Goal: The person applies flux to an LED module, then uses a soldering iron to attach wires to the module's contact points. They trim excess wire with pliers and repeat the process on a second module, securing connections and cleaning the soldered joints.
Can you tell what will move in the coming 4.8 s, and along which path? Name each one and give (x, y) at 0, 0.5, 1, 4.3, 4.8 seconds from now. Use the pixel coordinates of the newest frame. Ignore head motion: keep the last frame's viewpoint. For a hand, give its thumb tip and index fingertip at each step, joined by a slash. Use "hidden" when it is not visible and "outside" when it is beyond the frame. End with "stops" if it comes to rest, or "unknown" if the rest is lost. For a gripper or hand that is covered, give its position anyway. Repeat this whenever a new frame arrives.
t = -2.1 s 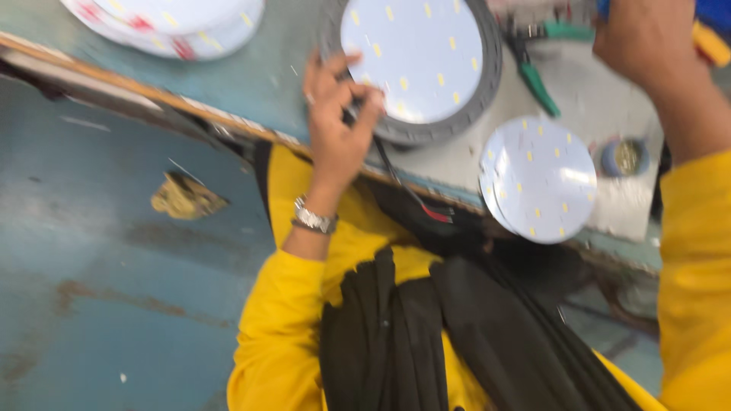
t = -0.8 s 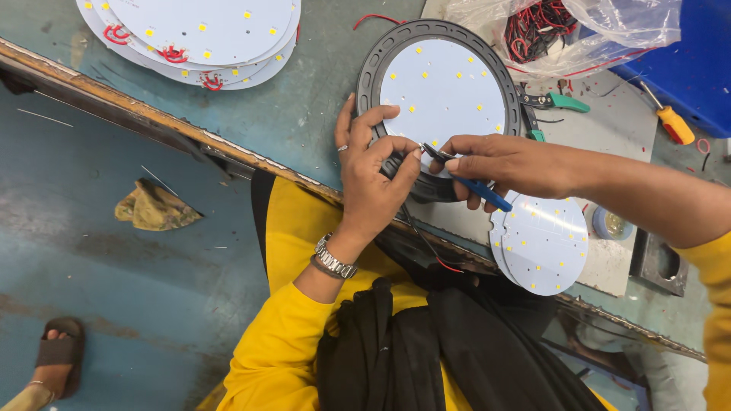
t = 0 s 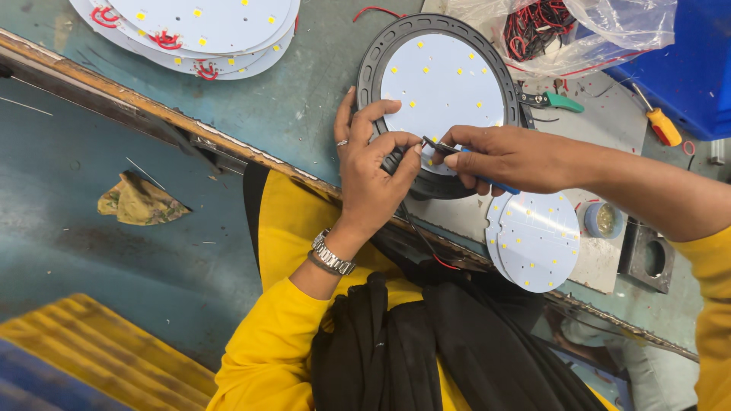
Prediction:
round black lamp housing with LED board: (439, 100) (439, 98) (440, 101) hidden (444, 172)
blue-handled wire cutters: (471, 169) (452, 152) (453, 152) hidden (566, 144)
right hand: (444, 159)/(441, 166) (441, 161)/(438, 162) (440, 164)/(437, 151) unknown

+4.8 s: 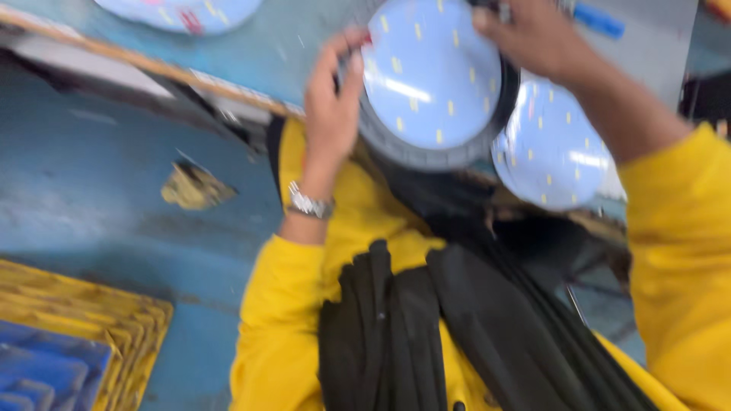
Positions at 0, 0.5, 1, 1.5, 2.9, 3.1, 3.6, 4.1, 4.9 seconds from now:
round black lamp housing with LED board: (432, 71) (436, 90) (439, 103) (449, 98) (436, 104) (435, 105) (441, 75) (428, 61) (428, 61)
left hand: (358, 58)/(362, 37) (358, 87)/(362, 51) (368, 117)/(351, 79) (384, 93)/(381, 59) (368, 98)/(370, 77) (365, 99)/(368, 76) (396, 47)/(382, 23) (554, 149)/(549, 101) (586, 314)/(587, 303)
right hand: (476, 31)/outside (503, 91)/(514, 39) (448, 148)/(453, 123) (534, 136)/(573, 88) (509, 145)/(509, 95) (561, 145)/(621, 70) (648, 251)/outside (628, 318)/(684, 300) (638, 346)/(669, 335)

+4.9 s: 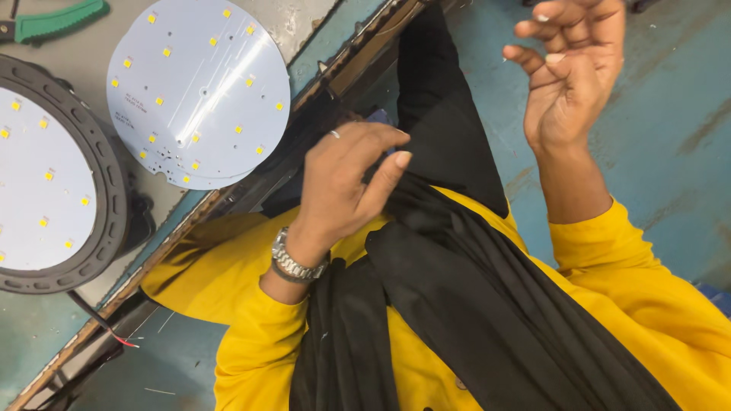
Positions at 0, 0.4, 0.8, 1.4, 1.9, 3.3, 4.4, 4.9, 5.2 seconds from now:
left hand: (407, 154)/(400, 138) (364, 189)/(360, 182) (259, 288)/(222, 293) (238, 253)/(190, 274) (244, 263)/(203, 275) (235, 251)/(202, 257) (246, 235)/(214, 240) (240, 230)/(223, 222) (210, 246)/(203, 241)
right hand: (553, 52)/outside (378, 39)/(366, 20) (331, 17)/(325, 5) (327, 38)/(326, 31) (352, 35)/(350, 37) (407, 54)/(380, 46) (355, 70)/(340, 56) (411, 89)/(390, 64) (368, 159)/(348, 130)

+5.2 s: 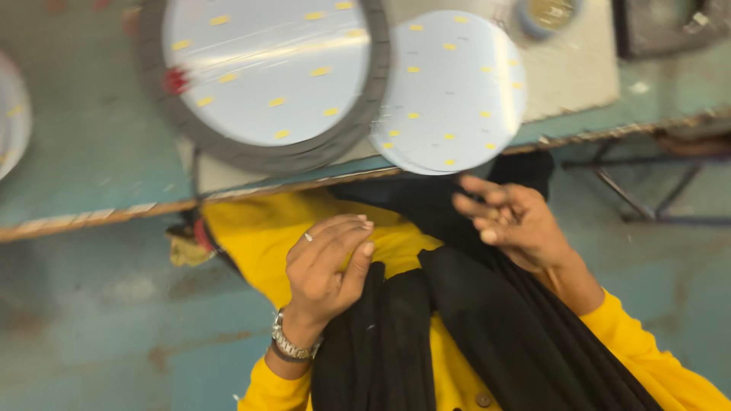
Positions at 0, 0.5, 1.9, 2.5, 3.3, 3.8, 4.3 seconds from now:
round black lamp housing with LED board: (266, 63) (287, 40) (399, 99) (424, 93) (428, 89) (425, 90) (423, 93)
small stack of unwired white LED discs: (451, 92) (451, 92) outside outside outside stops
left hand: (362, 234)/(360, 227) (199, 61)/(164, 23) (340, 130)/(292, 82) (309, 124)/(304, 102) (333, 103)/(338, 112) (341, 116)/(339, 110) (341, 122)/(332, 135)
right hand: (487, 235)/(483, 204) (367, 194)/(362, 185) outside (437, 122)/(425, 92) (387, 145)/(352, 116) (381, 168)/(345, 138) (384, 163)/(352, 141)

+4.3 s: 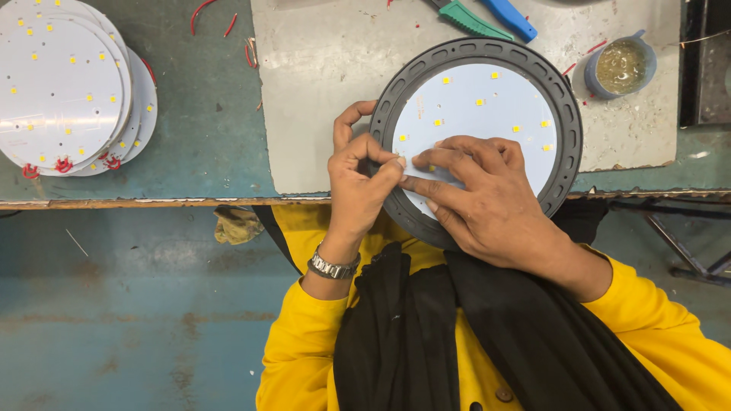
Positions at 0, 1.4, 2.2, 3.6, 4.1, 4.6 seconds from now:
small blue cup of flux: (620, 67) (488, 136) (425, 142) (493, 110) (684, 93) (669, 83)
left hand: (398, 161)/(389, 170) (392, 162)/(387, 151) (406, 153)/(385, 122) (407, 155)/(384, 125) (405, 158)/(401, 158) (407, 160)/(401, 152)
right hand: (432, 204)/(407, 183) (481, 171)/(564, 77) (433, 170)/(448, 106) (482, 145)/(561, 66) (636, 131)/outside (637, 127)/(696, 86)

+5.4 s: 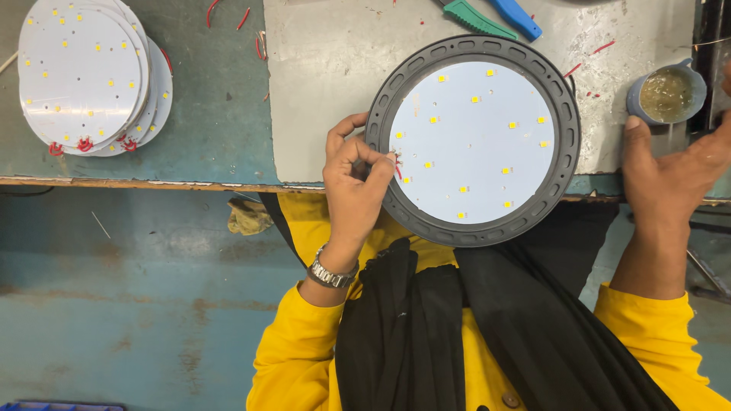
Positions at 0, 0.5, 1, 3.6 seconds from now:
round black lamp housing with LED board: (472, 142) (472, 141) (469, 142) (393, 158)
right hand: (637, 139)/(715, 96) (639, 147)/(720, 119) (652, 141)/outside outside

